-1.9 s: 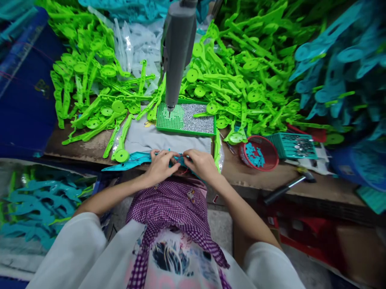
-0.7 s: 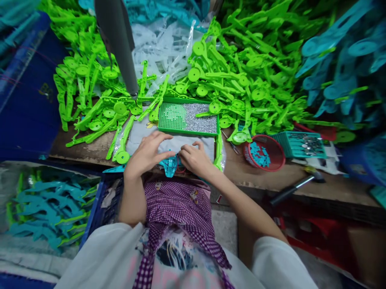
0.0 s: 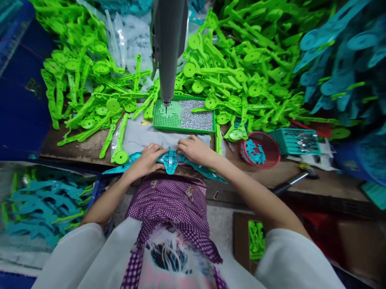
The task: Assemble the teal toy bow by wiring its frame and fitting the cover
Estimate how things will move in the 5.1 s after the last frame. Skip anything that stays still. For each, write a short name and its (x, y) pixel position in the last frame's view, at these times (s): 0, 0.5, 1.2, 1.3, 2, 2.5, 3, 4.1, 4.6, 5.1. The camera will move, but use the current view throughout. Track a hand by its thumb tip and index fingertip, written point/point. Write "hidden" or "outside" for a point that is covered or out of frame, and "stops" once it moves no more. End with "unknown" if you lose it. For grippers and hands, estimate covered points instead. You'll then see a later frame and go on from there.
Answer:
left hand: (165, 165)/(170, 151) (166, 166)/(171, 151) (167, 170)/(174, 148) (173, 178)/(181, 150) (191, 156)/(193, 154) (185, 157)/(182, 157) (182, 158)/(182, 158) (180, 154)/(180, 154) (176, 160)/(181, 161) (179, 158)/(184, 155)
right hand: (177, 153)/(178, 152) (179, 152)/(179, 153) (214, 126)/(208, 121) (214, 133)/(209, 129) (190, 175)/(184, 167) (191, 170)/(185, 164) (184, 173)/(180, 164) (187, 154)/(186, 155) (181, 148)/(179, 151) (186, 151)/(178, 148)

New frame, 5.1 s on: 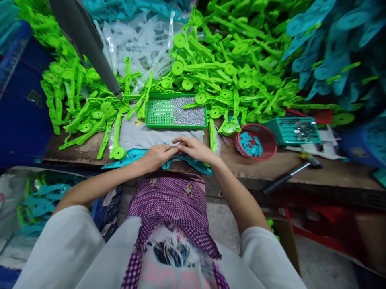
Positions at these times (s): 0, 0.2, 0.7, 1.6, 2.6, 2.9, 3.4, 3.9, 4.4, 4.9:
left hand: (172, 155)/(177, 151) (174, 154)/(175, 151) (175, 154)/(172, 153) (168, 138)/(171, 137) (175, 152)/(174, 153) (176, 152)/(177, 148) (177, 163)/(176, 160) (173, 159)/(174, 156) (169, 160)/(172, 159) (169, 159)/(170, 160)
right hand: (178, 147)/(171, 145) (182, 146)/(177, 143) (183, 158)/(179, 156) (184, 154)/(180, 143) (188, 155)/(188, 146) (196, 158)/(194, 155) (184, 160)/(186, 151) (177, 161)/(175, 154) (177, 157)/(175, 154) (176, 156)/(174, 152)

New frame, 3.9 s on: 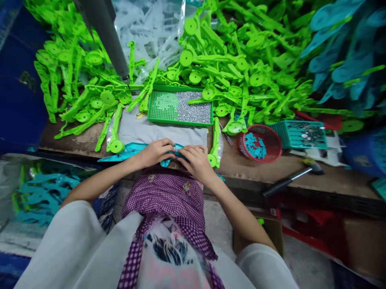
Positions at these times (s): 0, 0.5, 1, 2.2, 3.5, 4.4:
left hand: (174, 156)/(176, 153) (171, 156)/(173, 156) (170, 156)/(172, 157) (173, 155)/(174, 152) (171, 153)/(172, 143) (183, 156)/(180, 131)
right hand: (179, 159)/(177, 151) (179, 154)/(176, 151) (178, 154)/(176, 148) (177, 151)/(175, 152) (185, 155)/(182, 152) (174, 147)/(174, 145)

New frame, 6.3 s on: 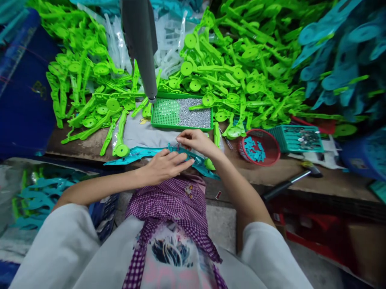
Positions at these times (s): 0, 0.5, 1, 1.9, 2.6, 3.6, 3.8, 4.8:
left hand: (178, 167)/(190, 160) (172, 156)/(173, 156) (173, 151)/(175, 151) (177, 166)/(177, 165) (179, 160)/(180, 153) (176, 154)/(172, 149) (177, 154)/(174, 148) (178, 163)/(179, 158)
right hand: (176, 141)/(177, 143) (183, 142)/(181, 143) (168, 163)/(168, 165) (166, 152)/(161, 150) (177, 155)/(180, 157) (182, 153)/(177, 151) stops

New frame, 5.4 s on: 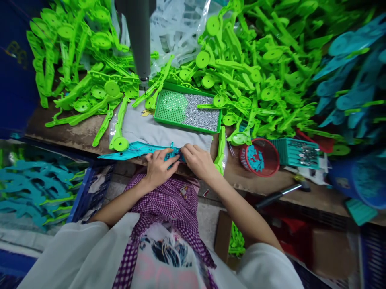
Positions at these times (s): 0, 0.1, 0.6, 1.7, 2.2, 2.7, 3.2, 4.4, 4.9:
left hand: (178, 162)/(179, 157) (177, 162)/(179, 158) (177, 162)/(179, 159) (150, 162)/(153, 159) (143, 152)/(144, 150) (145, 147)/(144, 147) (146, 146)/(145, 149) (187, 161)/(186, 160) (186, 156)/(187, 159)
right hand: (183, 155)/(182, 154) (183, 155)/(182, 154) (183, 154)/(183, 155) (183, 155)/(183, 150) (158, 155)/(157, 154) (154, 150)/(155, 152) (155, 147)/(157, 153) (194, 163)/(193, 162) (197, 165)/(194, 162)

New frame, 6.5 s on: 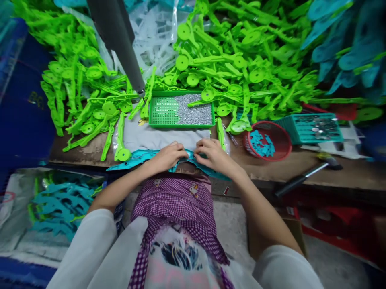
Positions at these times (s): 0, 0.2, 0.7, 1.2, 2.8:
right hand: (194, 154)/(193, 155) (193, 154)/(193, 156) (194, 151)/(191, 145) (229, 167)/(226, 161) unknown

